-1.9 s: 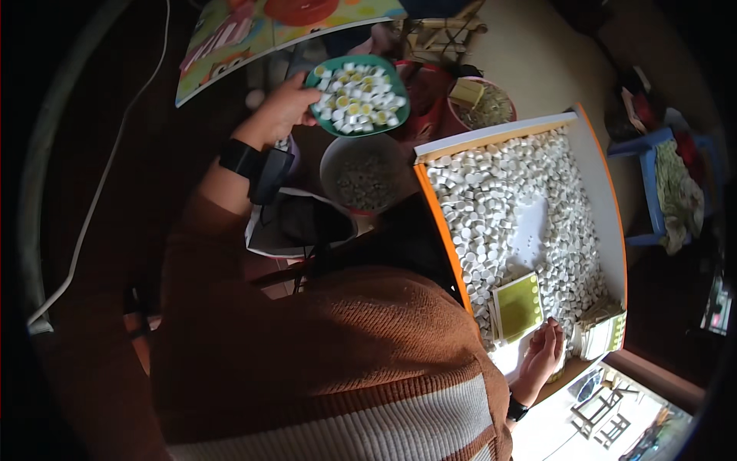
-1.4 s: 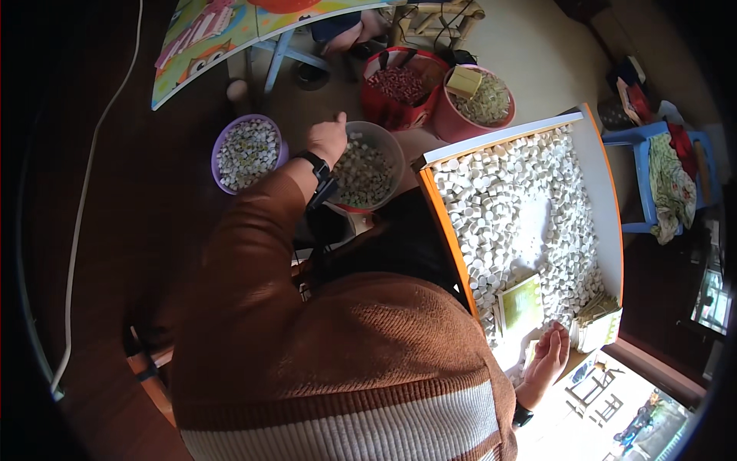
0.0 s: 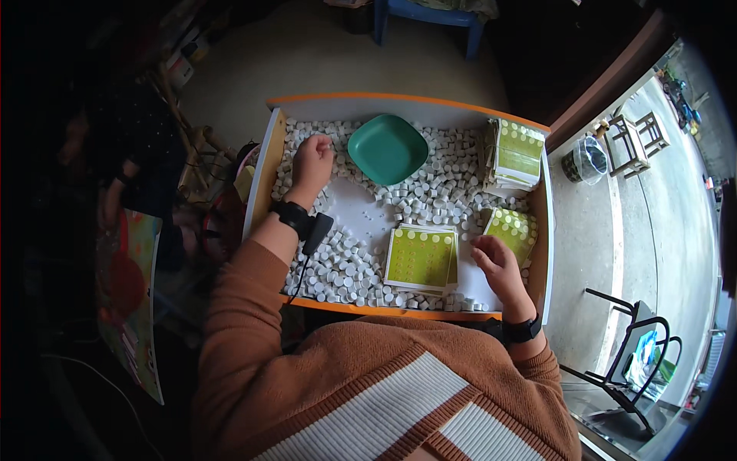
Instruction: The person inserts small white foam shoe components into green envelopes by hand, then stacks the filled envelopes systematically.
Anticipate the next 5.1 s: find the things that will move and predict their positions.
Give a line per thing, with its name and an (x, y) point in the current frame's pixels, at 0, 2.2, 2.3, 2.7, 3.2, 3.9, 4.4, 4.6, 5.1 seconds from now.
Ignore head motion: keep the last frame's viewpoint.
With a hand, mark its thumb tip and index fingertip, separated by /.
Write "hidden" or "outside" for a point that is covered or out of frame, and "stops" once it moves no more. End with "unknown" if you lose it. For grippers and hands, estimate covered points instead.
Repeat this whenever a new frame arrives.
green sticker sheet: (419, 258) (437, 247) (437, 249) (433, 249) (417, 243) (416, 246) (416, 254) (416, 253) (421, 257)
left hand: (332, 148)/(327, 137) (430, 235)/(436, 217) (430, 237)/(435, 220) (424, 244)/(424, 233) (411, 240)/(411, 229) (408, 241)/(404, 232) (393, 230)/(399, 198) (390, 230)/(394, 198) (408, 241)/(418, 224)
right hand: (472, 251)/(472, 244) (443, 243)/(436, 237) (443, 244)/(436, 238) (441, 251)/(443, 238) (444, 246)/(450, 239) (427, 245)/(429, 240) (434, 243)/(432, 223) (434, 242)/(434, 224) (441, 252)/(444, 232)

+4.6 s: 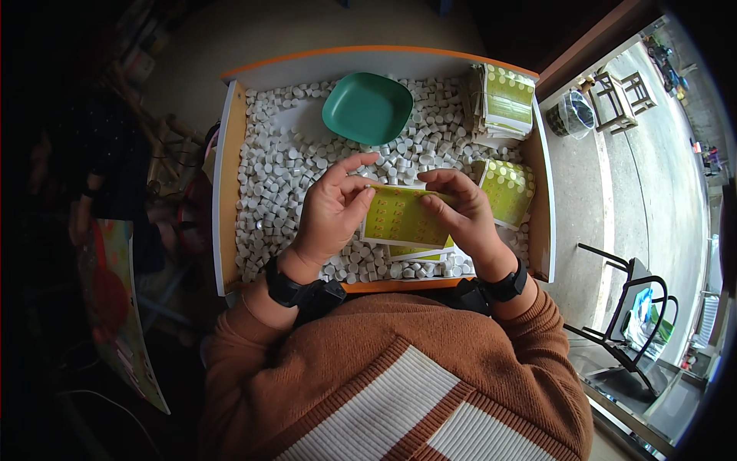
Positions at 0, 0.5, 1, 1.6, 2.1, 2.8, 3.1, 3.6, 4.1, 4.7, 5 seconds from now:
left hand: (372, 192)/(372, 155) (393, 202)/(403, 183) (355, 164)/(355, 153) (376, 208)/(377, 193) (384, 207)/(382, 190) (382, 207)/(379, 192) (384, 205)/(380, 190) (370, 191)/(365, 180) (355, 161)/(342, 153) (393, 215)/(388, 203) (396, 212)/(393, 200)
right hand: (423, 202)/(421, 181) (431, 212)/(433, 190) (403, 214)/(405, 194) (406, 213)/(409, 200) (408, 206)/(395, 201) (410, 205)/(395, 197) (407, 205)/(390, 200) (407, 214)/(401, 199) (416, 218)/(418, 195) (414, 216)/(421, 195) (415, 210)/(419, 199)

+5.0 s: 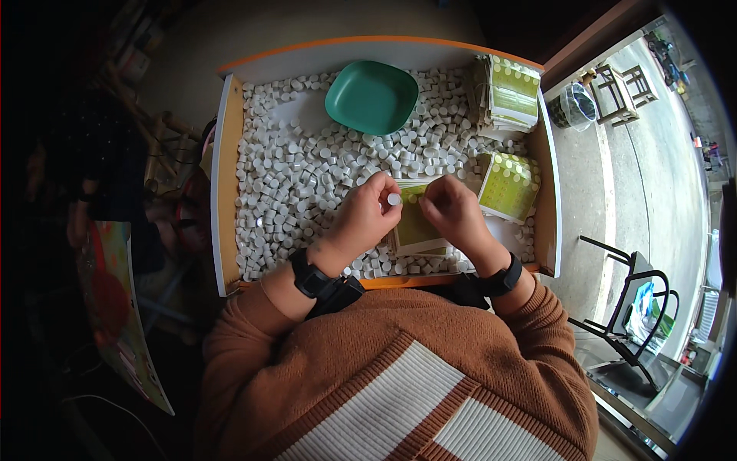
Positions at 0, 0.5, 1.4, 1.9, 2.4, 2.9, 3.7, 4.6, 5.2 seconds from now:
small white cap: hidden hidden (327, 152) (403, 207) (404, 201) (404, 194) (349, 95) hidden hidden
left hand: (400, 206)/(397, 194) (395, 202)/(394, 186) (331, 153)/(320, 144) (406, 211)/(402, 199) (407, 209)/(405, 195) (407, 203)/(404, 186) (349, 111)/(344, 101) (356, 156)/(347, 155) (402, 203)/(405, 190)
right hand: (420, 204)/(423, 193) (414, 200)/(400, 196) (428, 211)/(430, 196) (429, 210)/(428, 188) (429, 198)/(430, 188) (424, 198)/(410, 194) (442, 202)/(445, 190) (440, 203)/(441, 187) (440, 198)/(436, 193)

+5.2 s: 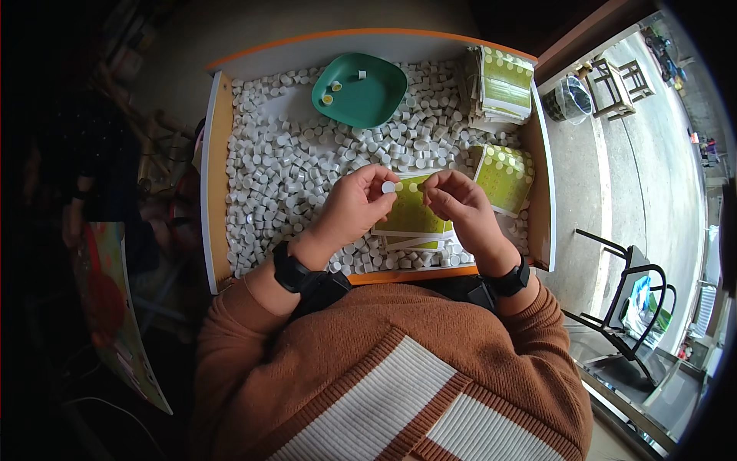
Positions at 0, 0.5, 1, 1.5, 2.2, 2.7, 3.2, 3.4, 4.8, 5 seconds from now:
left hand: (392, 196)/(395, 184) (391, 197)/(393, 181) (381, 190)/(381, 177) (317, 148)/(304, 144) (396, 199)/(394, 192) (397, 195)/(395, 185) (393, 198)/(396, 180) (389, 199)/(393, 180) (275, 232)/(269, 224) (282, 233)/(277, 229)
right hand: (430, 191)/(427, 187) (416, 195)/(398, 188) (403, 200)/(392, 187) (445, 198)/(447, 186) (438, 189)/(439, 184) (449, 185)/(452, 181) (420, 191)/(401, 185) (415, 193)/(397, 189) (443, 191)/(444, 175) (443, 195)/(447, 183)

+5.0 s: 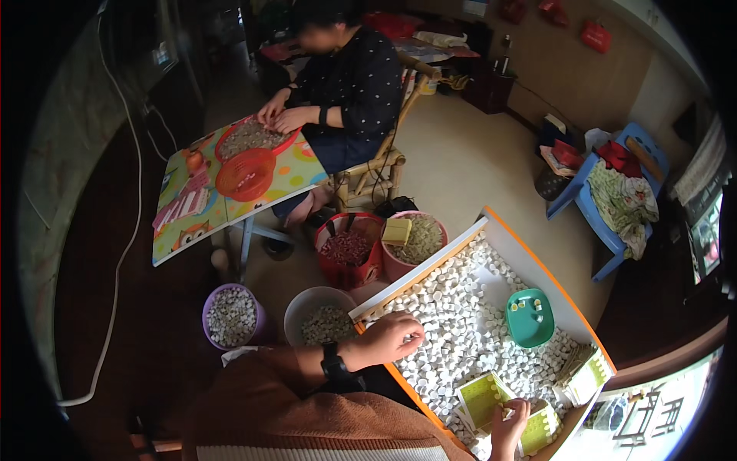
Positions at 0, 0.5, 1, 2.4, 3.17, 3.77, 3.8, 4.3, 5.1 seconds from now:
green sticker sheet: (485, 400) (481, 393) (492, 395) (540, 427) stops
left hand: (422, 341)/(421, 336) (474, 392)/(473, 381) (483, 389)/(481, 382) (469, 396)/(485, 380) (468, 392)/(483, 377) (471, 396)/(485, 381) stops
right hand: (499, 411)/(509, 406) (490, 397)/(501, 385) (506, 399)/(506, 391) (485, 409)/(504, 392) (486, 414)/(511, 396) (486, 415)/(509, 399) (487, 414)/(510, 398) (486, 417)/(509, 402) (490, 413)/(504, 404)

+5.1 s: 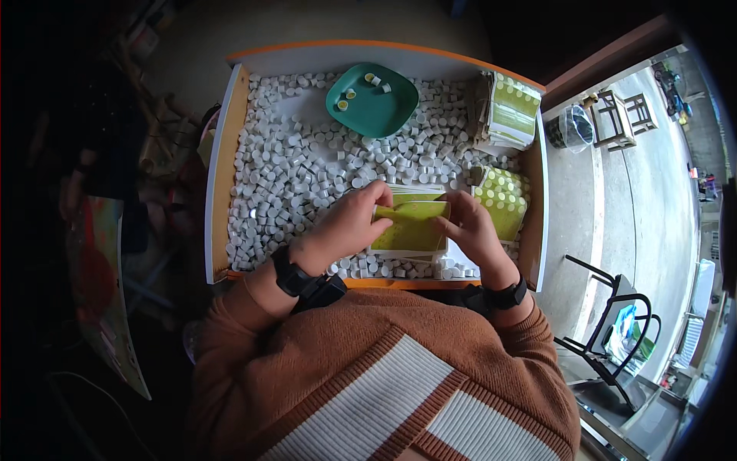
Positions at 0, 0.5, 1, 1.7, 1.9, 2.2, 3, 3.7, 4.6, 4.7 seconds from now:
green sticker sheet: (409, 226) (394, 236) (390, 235) (387, 233) (388, 236) (391, 225) (392, 218) (411, 219) (402, 224) (402, 224)
left hand: (390, 228)/(388, 204) (406, 210)/(415, 194) (404, 214)/(406, 205) (398, 212)/(400, 201) (398, 210)/(399, 203) (392, 208)/(394, 197) (387, 200)/(386, 196) (390, 194)/(390, 192) (357, 172)/(346, 167) (358, 177)/(349, 175)
right hand: (429, 225)/(436, 202) (415, 210)/(420, 207) (417, 214)/(421, 210) (421, 209)/(423, 203) (417, 207)/(420, 203) (416, 206)/(419, 203) (417, 200)/(417, 200) (427, 204)/(428, 185) (399, 214)/(398, 192) (400, 213)/(400, 192)

